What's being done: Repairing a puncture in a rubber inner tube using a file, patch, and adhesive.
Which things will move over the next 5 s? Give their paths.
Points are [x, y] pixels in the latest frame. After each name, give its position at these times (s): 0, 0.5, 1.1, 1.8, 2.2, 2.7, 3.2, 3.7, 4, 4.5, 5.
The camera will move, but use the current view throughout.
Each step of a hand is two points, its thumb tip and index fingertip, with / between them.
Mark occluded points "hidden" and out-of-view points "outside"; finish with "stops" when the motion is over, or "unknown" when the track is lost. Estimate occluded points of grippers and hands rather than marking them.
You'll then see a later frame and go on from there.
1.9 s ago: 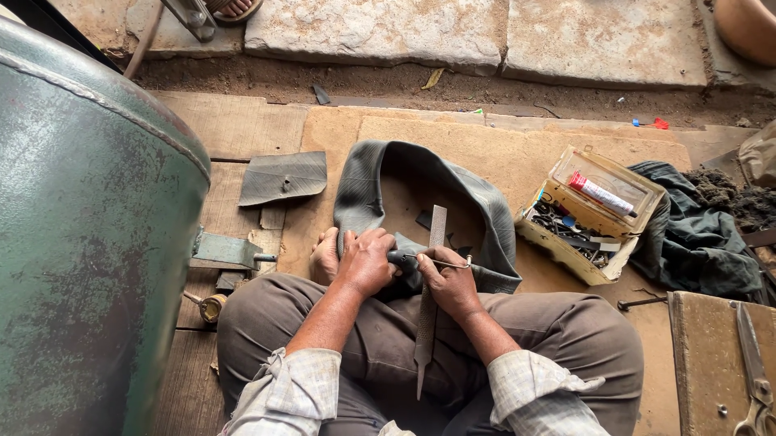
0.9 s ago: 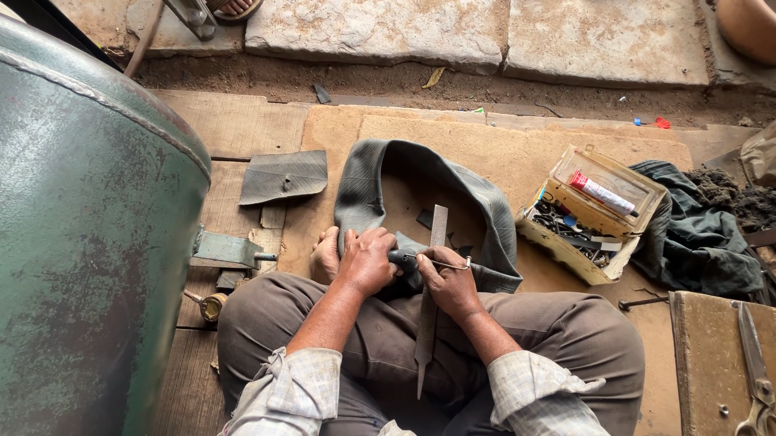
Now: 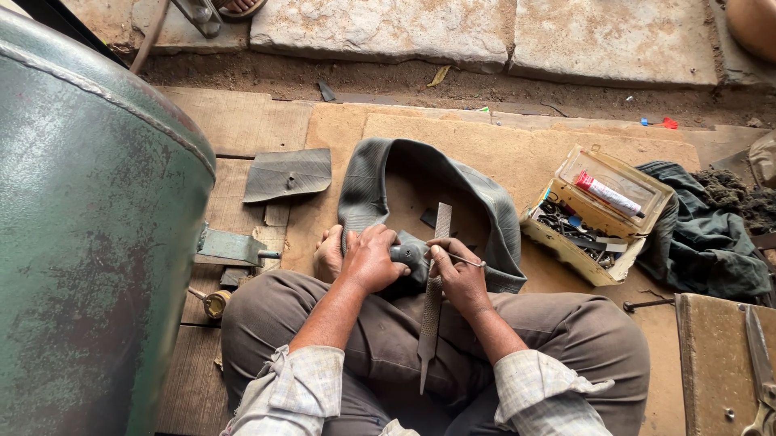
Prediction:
thin metal pick tool: [458, 257] [462, 257] [462, 237] [462, 214] [463, 234] [461, 239] [448, 244] [451, 242] [475, 233] hidden hidden
left hand: [408, 272]/[396, 246] [409, 248]/[396, 240] [381, 217]/[381, 217] [407, 258]/[396, 227] [408, 265]/[399, 235] [409, 272]/[401, 239] [405, 267]/[398, 242] [408, 270]/[400, 242] [404, 249]/[393, 216] [410, 254]/[402, 269] [398, 241]/[401, 251]
right hand: [434, 249]/[428, 246] [443, 246]/[433, 243] [377, 299]/[379, 292] [450, 230]/[440, 231] [440, 240]/[436, 235] [443, 240]/[435, 239] [430, 248]/[424, 247] [432, 245]/[425, 244] [455, 230]/[448, 229] [578, 225]/[581, 209] [564, 223]/[577, 213]

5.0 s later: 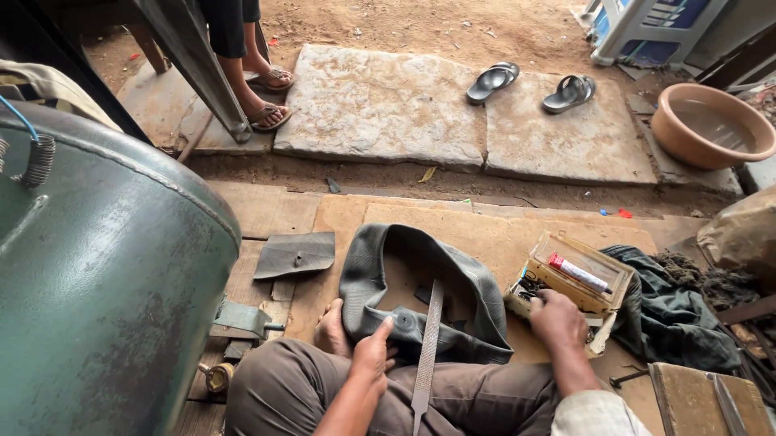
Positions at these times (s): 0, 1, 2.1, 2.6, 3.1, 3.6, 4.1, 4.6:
grey rubber inner tube: [422, 294] [410, 300] [401, 294] [399, 291] [394, 286] [397, 291] [402, 295] [399, 289]
long flat metal file: [428, 356] [424, 354] [429, 350] [432, 364] [434, 361] [406, 311] [391, 310] [406, 334]
left hand: [389, 322]/[391, 332] [372, 317]/[383, 319] [374, 309]/[386, 316] [375, 310]/[388, 317] [374, 308]/[383, 309] [374, 310]/[385, 311] stops
right hand: [536, 301]/[546, 292] [411, 393]/[434, 345] [434, 385]/[441, 363] [454, 414]/[459, 379] [462, 407]/[461, 375] [421, 341]/[427, 313] [400, 334]/[406, 307] [425, 376]/[431, 344]

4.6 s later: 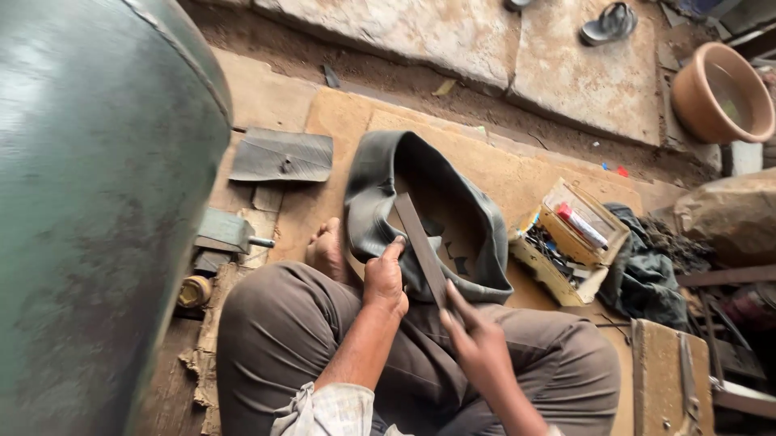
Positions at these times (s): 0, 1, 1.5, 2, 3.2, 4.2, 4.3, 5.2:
long flat metal file: [433, 271] [439, 284] [439, 288] [442, 304] [450, 323] [431, 246] [444, 262] [451, 323]
left hand: [399, 237]/[409, 244] [395, 237]/[404, 253] [412, 283]/[402, 273] [414, 283]/[411, 272] [414, 282]/[408, 271] [408, 281]/[404, 276] stops
right hand: [444, 316]/[453, 285] [443, 318]/[451, 290] [444, 317]/[448, 288] [450, 345]/[458, 312] [460, 365]/[464, 332] [432, 263]/[437, 241] [447, 284]/[453, 260] [466, 369]/[468, 337]

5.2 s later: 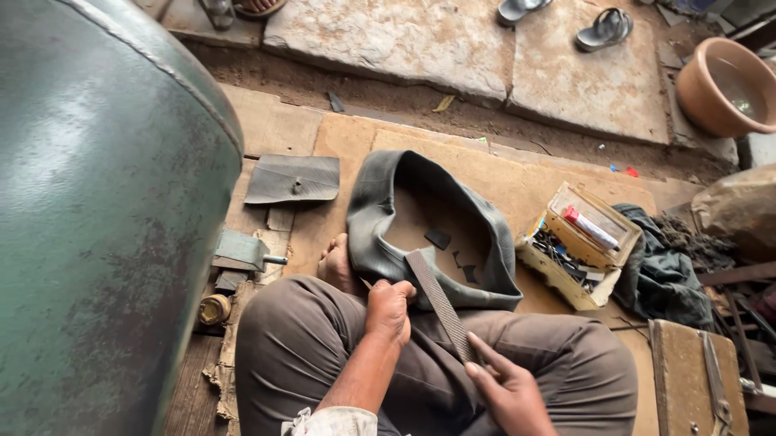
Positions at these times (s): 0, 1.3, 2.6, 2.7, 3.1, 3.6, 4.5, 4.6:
long flat metal file: [453, 327] [444, 308] [434, 307] [425, 276] [466, 331] [440, 272] [454, 331] [434, 290]
left hand: [412, 287]/[402, 285] [400, 263]/[403, 268] [395, 262]/[405, 263] [395, 259]/[406, 262] [396, 257]/[402, 264] [393, 259]/[401, 262] [400, 262]/[404, 263] [401, 265]/[406, 263]
right hand: [470, 371]/[471, 340] [450, 349]/[447, 357] [450, 348]/[455, 368] [438, 309]/[442, 322] [496, 382]/[496, 394] [460, 313]/[471, 333] [480, 380]/[477, 390] [451, 333]/[458, 356]

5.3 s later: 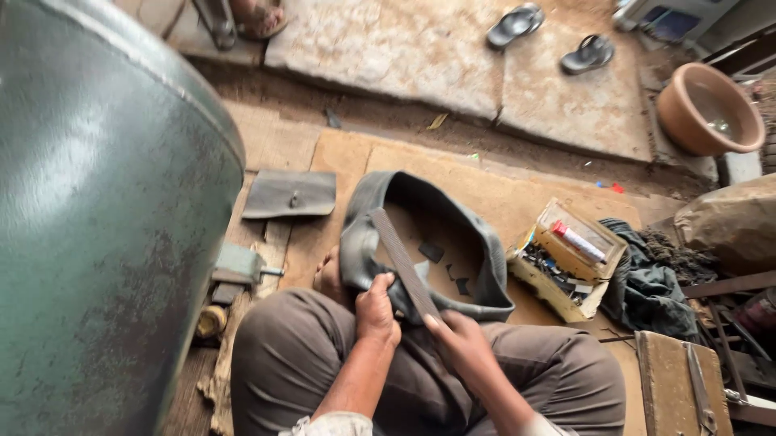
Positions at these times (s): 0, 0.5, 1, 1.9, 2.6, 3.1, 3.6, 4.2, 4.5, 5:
long flat metal file: [416, 287] [450, 346] [440, 311] [441, 328] [429, 317] [468, 341] [460, 284] [428, 270] [451, 344] [444, 291]
right hand: [431, 322]/[437, 338] [479, 392]/[477, 404] [466, 352]/[471, 371] [468, 375]/[473, 395] [453, 362]/[462, 383] [495, 386]/[497, 410] [471, 317]/[469, 338] [438, 300]/[443, 317] [477, 390]/[479, 409] [467, 332]/[466, 347]

